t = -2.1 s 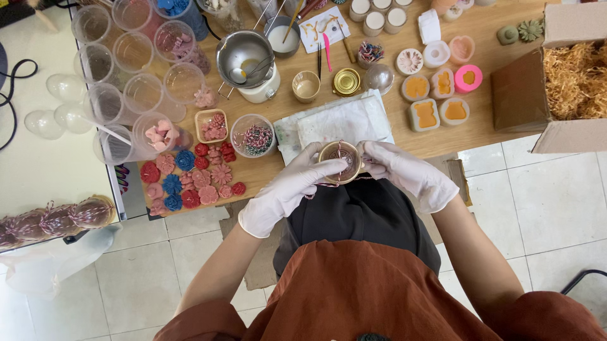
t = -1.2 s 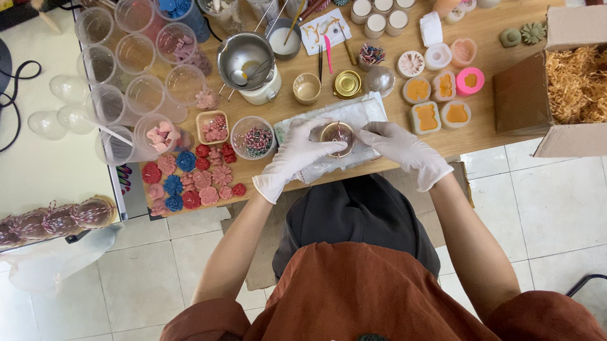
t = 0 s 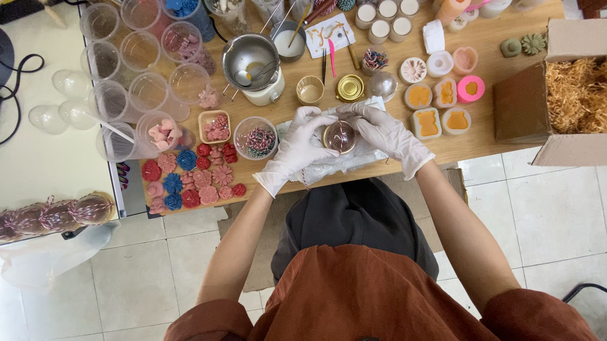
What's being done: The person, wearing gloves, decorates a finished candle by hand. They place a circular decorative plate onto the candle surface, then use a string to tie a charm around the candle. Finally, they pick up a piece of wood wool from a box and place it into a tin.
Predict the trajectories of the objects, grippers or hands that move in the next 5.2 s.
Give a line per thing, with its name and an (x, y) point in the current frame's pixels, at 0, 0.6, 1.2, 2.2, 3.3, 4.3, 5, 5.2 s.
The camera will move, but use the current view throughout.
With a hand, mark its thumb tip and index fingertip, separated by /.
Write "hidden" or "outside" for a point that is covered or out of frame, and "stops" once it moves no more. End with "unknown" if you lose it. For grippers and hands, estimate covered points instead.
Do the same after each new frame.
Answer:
red and white twine: (340, 135) (341, 135) (339, 136) (340, 141) (364, 117) (361, 113) (343, 136) (343, 135)
left hand: (335, 158)/(333, 121) (315, 142)/(319, 112) (313, 134)/(311, 129) (287, 120)/(300, 116) (355, 119)/(361, 109) (350, 123)/(350, 116) (285, 169)/(282, 167) (283, 170)/(277, 169)
right hand: (354, 123)/(341, 113) (363, 137)/(355, 108) (343, 156)/(339, 117) (409, 107)/(413, 97) (373, 106)/(369, 106) (365, 112)/(363, 106) (421, 99)/(421, 98) (424, 101)/(424, 100)

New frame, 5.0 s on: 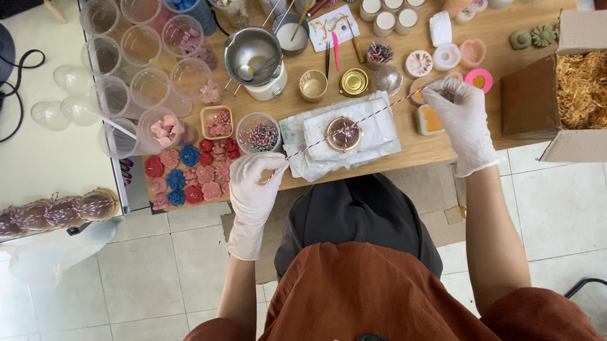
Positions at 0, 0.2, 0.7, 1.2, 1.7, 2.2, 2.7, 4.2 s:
red and white twine: (344, 131) (344, 130) (344, 131) (342, 130) (343, 130) (351, 122) (352, 115) (347, 124)
left hand: (284, 166)/(281, 163) (282, 167)/(276, 165) (282, 173)/(270, 155) (332, 147)/(325, 135) (324, 145)/(320, 140) (332, 122)/(339, 119) (343, 120)/(340, 115) (344, 120)/(341, 115)
right hand: (425, 92)/(425, 91) (428, 94)/(428, 93) (416, 116)/(423, 99) (363, 125)/(365, 118) (369, 118)/(371, 114) (368, 115)/(366, 104) (360, 112)/(357, 100) (358, 122)/(359, 120)

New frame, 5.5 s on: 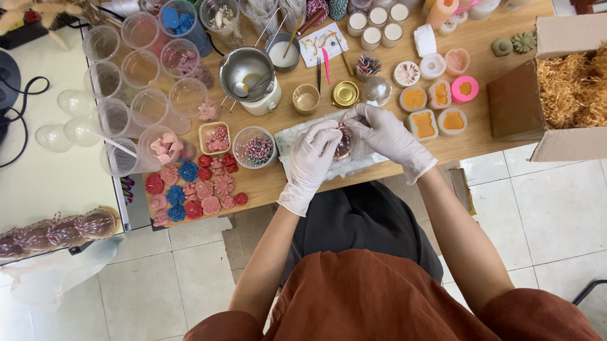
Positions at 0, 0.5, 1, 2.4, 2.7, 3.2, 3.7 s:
round candle with clear dome and gold base: (340, 142) (340, 142) (340, 142) (340, 142) (340, 142) (337, 144) (308, 146)
red and white twine: (342, 133) (340, 136) (343, 135) (338, 140) (338, 140) (338, 139) (314, 144)
left hand: (338, 139)/(335, 135) (327, 156)/(324, 152) (327, 160)/(326, 154) (323, 167)/(309, 138) (340, 168)/(320, 117) (342, 165)/(323, 114) (328, 162)/(292, 139)
right hand: (348, 126)/(347, 124) (359, 118)/(363, 115) (363, 119)/(366, 116) (323, 122)/(316, 115) (346, 97)/(337, 84) (341, 170)/(357, 127) (334, 166)/(342, 122)

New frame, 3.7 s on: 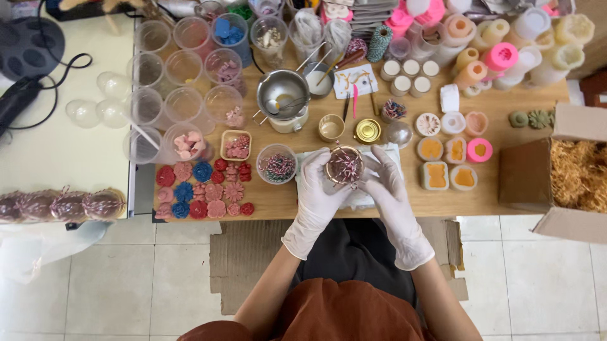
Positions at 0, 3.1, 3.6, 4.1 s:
round candle with clear dome and gold base: (344, 166) outside stops
red and white twine: (347, 165) outside stops
left hand: (354, 184)/(327, 156) outside outside outside

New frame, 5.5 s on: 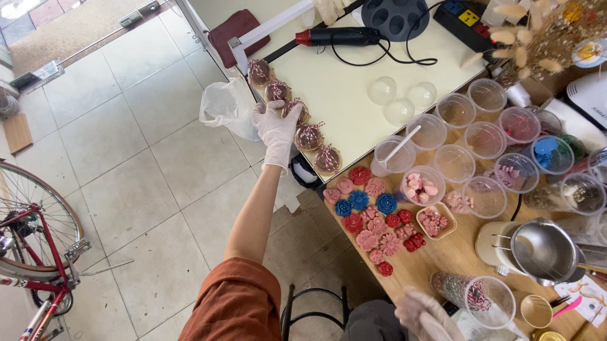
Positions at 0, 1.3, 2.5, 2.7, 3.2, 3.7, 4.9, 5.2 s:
stack of gold tin lids: (550, 337) (550, 337) (550, 337) outside outside outside outside outside
left hand: (300, 107)/(279, 104) (308, 141)/(285, 130) outside outside outside outside outside outside
right hand: (392, 276)/(383, 250) (323, 185)/(346, 161) outside outside/(558, 338) outside outside outside outside

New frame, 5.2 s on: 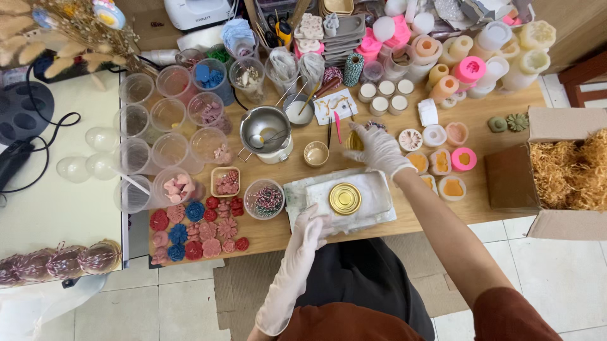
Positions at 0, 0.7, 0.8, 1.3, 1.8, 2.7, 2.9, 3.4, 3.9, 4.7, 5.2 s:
tuft of wood wool: hidden hidden hidden (545, 177) (605, 168) (392, 183) (390, 185) (343, 181) (375, 192) (366, 208) (361, 213)
tuft of wood wool: hidden hidden hidden hidden outside (455, 192) (448, 200) outside hidden hidden hidden
left hand: (313, 220)/(316, 205) (343, 226)/(346, 208) (348, 225)/(352, 212) (363, 235)/(367, 224) (380, 225)/(387, 212) (383, 180)/(395, 168) (403, 192)/(396, 176) (331, 169)/(343, 168) (369, 188)/(367, 157) (357, 180)/(364, 154) (361, 181)/(374, 156)
right hand: (346, 152)/(356, 122) (479, 157)/(494, 143) (545, 167)/(556, 156) (542, 190)/(539, 180) outside (468, 191)/(456, 174) (446, 201)/(446, 182) outside (374, 222)/(389, 177) (372, 223)/(384, 198) (367, 224)/(367, 209)

